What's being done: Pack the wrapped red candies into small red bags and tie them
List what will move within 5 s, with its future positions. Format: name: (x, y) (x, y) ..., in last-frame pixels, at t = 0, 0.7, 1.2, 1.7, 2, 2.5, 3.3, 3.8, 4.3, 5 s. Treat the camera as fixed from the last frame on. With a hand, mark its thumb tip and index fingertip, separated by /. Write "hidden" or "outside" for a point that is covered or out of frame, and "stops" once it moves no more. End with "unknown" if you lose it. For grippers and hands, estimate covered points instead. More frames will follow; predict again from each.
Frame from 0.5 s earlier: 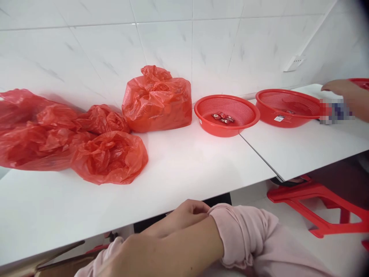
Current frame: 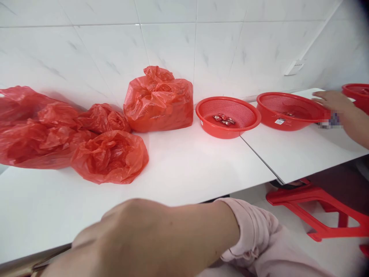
wide open red plastic bag: (111, 158) (111, 158) (130, 163) (139, 169) (139, 156) (121, 150) stops
small red plastic bag: hidden hidden hidden (122, 139) (161, 116) (174, 150) (164, 176) (168, 182) (179, 179) (181, 180)

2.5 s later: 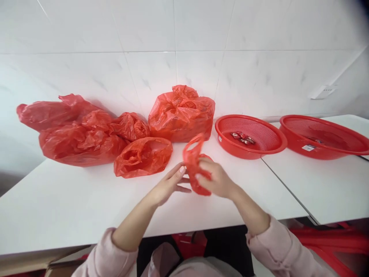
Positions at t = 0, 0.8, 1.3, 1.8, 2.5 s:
small red plastic bag: (198, 167) (183, 192) (185, 198) (195, 196) (197, 198)
left hand: (184, 167)/(191, 162) (161, 181)/(166, 181) (144, 186)/(143, 180) (180, 197)/(175, 207) (177, 198)/(178, 178)
right hand: (196, 177)/(190, 175) (192, 186)/(190, 175) (202, 200)/(209, 210) (211, 191)/(207, 178) (220, 194)/(210, 177)

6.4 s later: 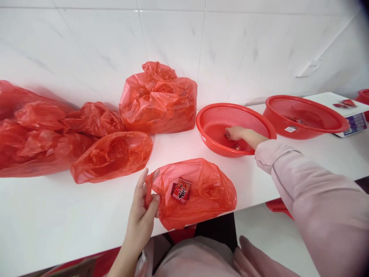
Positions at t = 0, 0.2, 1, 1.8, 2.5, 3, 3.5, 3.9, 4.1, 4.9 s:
small red plastic bag: (193, 193) (192, 194) (192, 197) (188, 196) (190, 200) (190, 196) (188, 197) (189, 196) (189, 197) (182, 199)
red candy with white label: hidden hidden (184, 188) (180, 211) (180, 211) (180, 211) (180, 211) (180, 211) (180, 211) hidden
red candy with white heart: hidden hidden (226, 144) (221, 130) (196, 165) (189, 200) stops
red candy with gold label: (238, 148) (238, 148) (238, 148) (238, 148) (238, 148) (234, 147) (232, 146) (226, 138) (215, 152) (178, 184)
left hand: (159, 192)/(145, 171) (159, 191)/(145, 170) (161, 191)/(145, 170) (157, 192)/(140, 171) (159, 193)/(142, 170) (156, 196)/(141, 172) (155, 197)/(140, 174) (157, 196)/(141, 172) (156, 197)/(140, 173) (151, 199)/(140, 175)

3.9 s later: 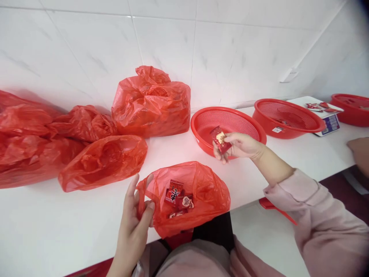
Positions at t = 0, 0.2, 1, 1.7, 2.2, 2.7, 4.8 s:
small red plastic bag: (186, 198) (186, 199) (179, 201) (162, 216) (155, 197) (162, 189) (156, 189)
red candy with gold label: (220, 139) (210, 153) (175, 186) hidden hidden hidden hidden
left hand: (153, 199)/(136, 176) (153, 200)/(136, 176) (147, 202)/(135, 179) (112, 184)/(106, 198) unknown
right hand: (222, 141)/(217, 150) (213, 154)/(209, 164) (199, 187)/(195, 176) (219, 140)/(214, 138) (236, 123)/(233, 119) (232, 125)/(229, 120) (171, 173)/(166, 166)

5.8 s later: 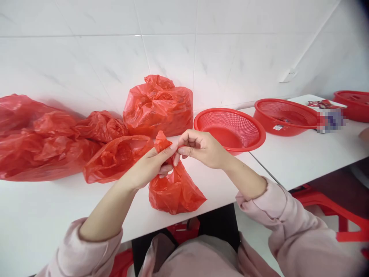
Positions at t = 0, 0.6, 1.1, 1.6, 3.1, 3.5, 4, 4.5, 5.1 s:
small red plastic bag: (174, 187) (180, 175) (181, 186) (174, 182) (173, 193) (181, 197) (173, 190) (174, 194) (167, 206)
left hand: (175, 143)/(175, 164) (182, 166)/(175, 168) (171, 163)/(177, 156) (169, 167)/(173, 161) (138, 181)/(151, 187) (174, 175)/(174, 180) (170, 176)/(174, 174) (169, 182)/(165, 178) (167, 182)/(164, 179)
right hand: (179, 151)/(180, 149) (184, 145)/(175, 146) (176, 166)/(169, 164) (180, 162)/(178, 161) (193, 154)/(198, 166) (146, 164)/(156, 170) (179, 169)/(181, 166) (174, 177)/(169, 176) (171, 186)/(171, 183)

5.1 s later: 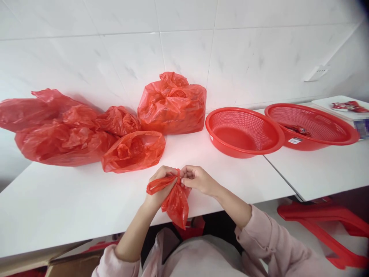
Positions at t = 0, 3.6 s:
left hand: (177, 178)/(174, 175) (221, 147)/(209, 139)

